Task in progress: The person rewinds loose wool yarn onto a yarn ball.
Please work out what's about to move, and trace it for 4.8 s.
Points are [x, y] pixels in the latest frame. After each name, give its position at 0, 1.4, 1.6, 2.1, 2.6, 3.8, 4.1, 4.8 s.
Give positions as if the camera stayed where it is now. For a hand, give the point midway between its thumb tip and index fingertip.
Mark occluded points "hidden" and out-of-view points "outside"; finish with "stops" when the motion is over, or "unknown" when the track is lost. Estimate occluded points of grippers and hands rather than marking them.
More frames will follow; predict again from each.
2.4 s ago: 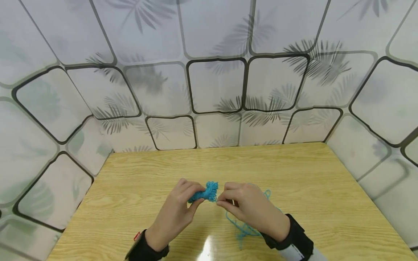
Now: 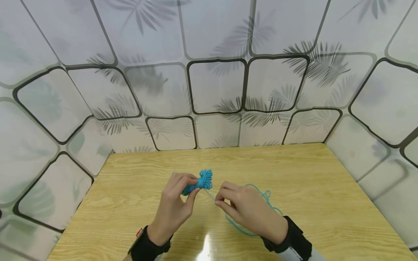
blue yarn ball: [199, 183] [215, 237] [214, 230] [205, 194] [202, 185] [211, 215] [219, 231] [223, 231]
left hand: [200, 187] [214, 237] [210, 230] [201, 197] [202, 191] [211, 217] [218, 233] [218, 231]
right hand: [216, 204] [220, 193] [220, 194] [220, 199] [215, 206] [228, 189] [224, 193] [216, 200]

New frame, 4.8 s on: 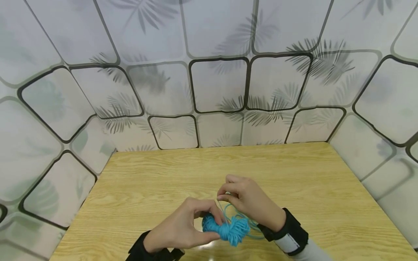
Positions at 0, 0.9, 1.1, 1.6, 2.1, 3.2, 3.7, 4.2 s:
blue yarn ball: [225, 230] [206, 182] [205, 182] [215, 212] [219, 220] [203, 183] [201, 181] [207, 205]
loose blue yarn strand: [251, 223] [251, 190] [244, 219] [246, 222] [249, 222] [249, 191] [245, 216] [246, 218]
left hand: [221, 230] [206, 187] [206, 188] [216, 216] [218, 223] [203, 187] [202, 186] [208, 208]
right hand: [218, 199] [215, 212] [218, 208] [223, 201] [221, 196] [214, 214] [222, 212] [231, 195]

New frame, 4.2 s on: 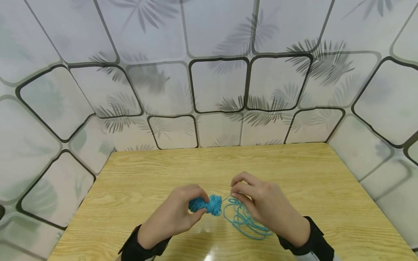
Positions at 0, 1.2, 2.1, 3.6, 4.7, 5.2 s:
blue yarn ball: [206, 205] [207, 189] [214, 219] [207, 185] [220, 224] [210, 194]
loose blue yarn strand: [246, 218] [249, 192] [244, 222] [240, 220] [245, 223] [242, 222]
left hand: [208, 209] [205, 190] [217, 222] [209, 188] [220, 223] [205, 191]
right hand: [231, 196] [215, 214] [231, 202] [219, 208] [222, 205] [218, 211]

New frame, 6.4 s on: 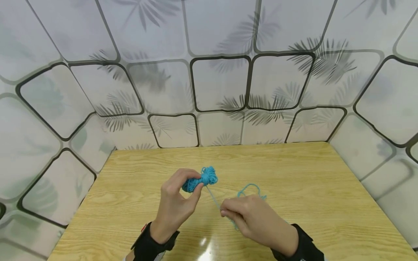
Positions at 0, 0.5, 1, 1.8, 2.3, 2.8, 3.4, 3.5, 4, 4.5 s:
blue yarn ball: [201, 180] [201, 181] [202, 182] [227, 228] [222, 211] [210, 186] [204, 180] [205, 182] [212, 198] [220, 215]
loose blue yarn strand: [249, 192] [243, 220] [244, 221] [250, 222] [249, 225] [246, 222] [245, 220] [245, 220] [248, 220] [251, 216]
left hand: [203, 181] [203, 183] [203, 184] [228, 230] [220, 213] [210, 190] [205, 185] [206, 186] [214, 202] [221, 218]
right hand: [222, 215] [224, 209] [224, 214] [223, 198] [216, 206] [216, 213] [225, 210] [227, 209] [232, 198] [233, 185]

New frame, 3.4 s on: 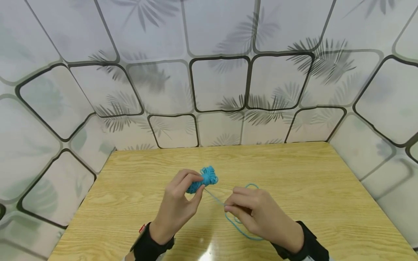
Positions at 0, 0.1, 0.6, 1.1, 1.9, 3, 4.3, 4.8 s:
blue yarn ball: [203, 180] [204, 182] [212, 198] [219, 215] [217, 205] [203, 179] [215, 217] [216, 211]
loose blue yarn strand: [244, 220] [244, 220] [247, 220] [250, 216] [247, 223] [247, 198] [250, 220] [250, 225]
left hand: [204, 185] [205, 186] [214, 202] [221, 218] [213, 206] [205, 182] [218, 220] [211, 210]
right hand: [225, 210] [226, 209] [231, 198] [232, 185] [213, 206] [222, 216] [234, 191] [225, 198]

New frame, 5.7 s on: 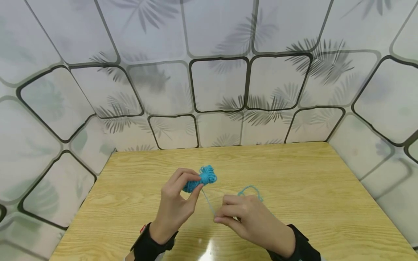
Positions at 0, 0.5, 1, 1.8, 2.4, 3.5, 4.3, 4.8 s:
blue yarn ball: [201, 179] [201, 180] [207, 193] [219, 215] [207, 181] [220, 223] [210, 188] [207, 185]
loose blue yarn strand: [250, 194] [245, 223] [250, 216] [250, 216] [249, 196] [248, 218] [242, 228] [240, 227]
left hand: [202, 183] [202, 183] [209, 196] [212, 213] [206, 186] [219, 224] [208, 194] [206, 192]
right hand: [215, 221] [226, 212] [235, 189] [226, 187] [210, 214] [225, 197] [212, 212] [218, 215]

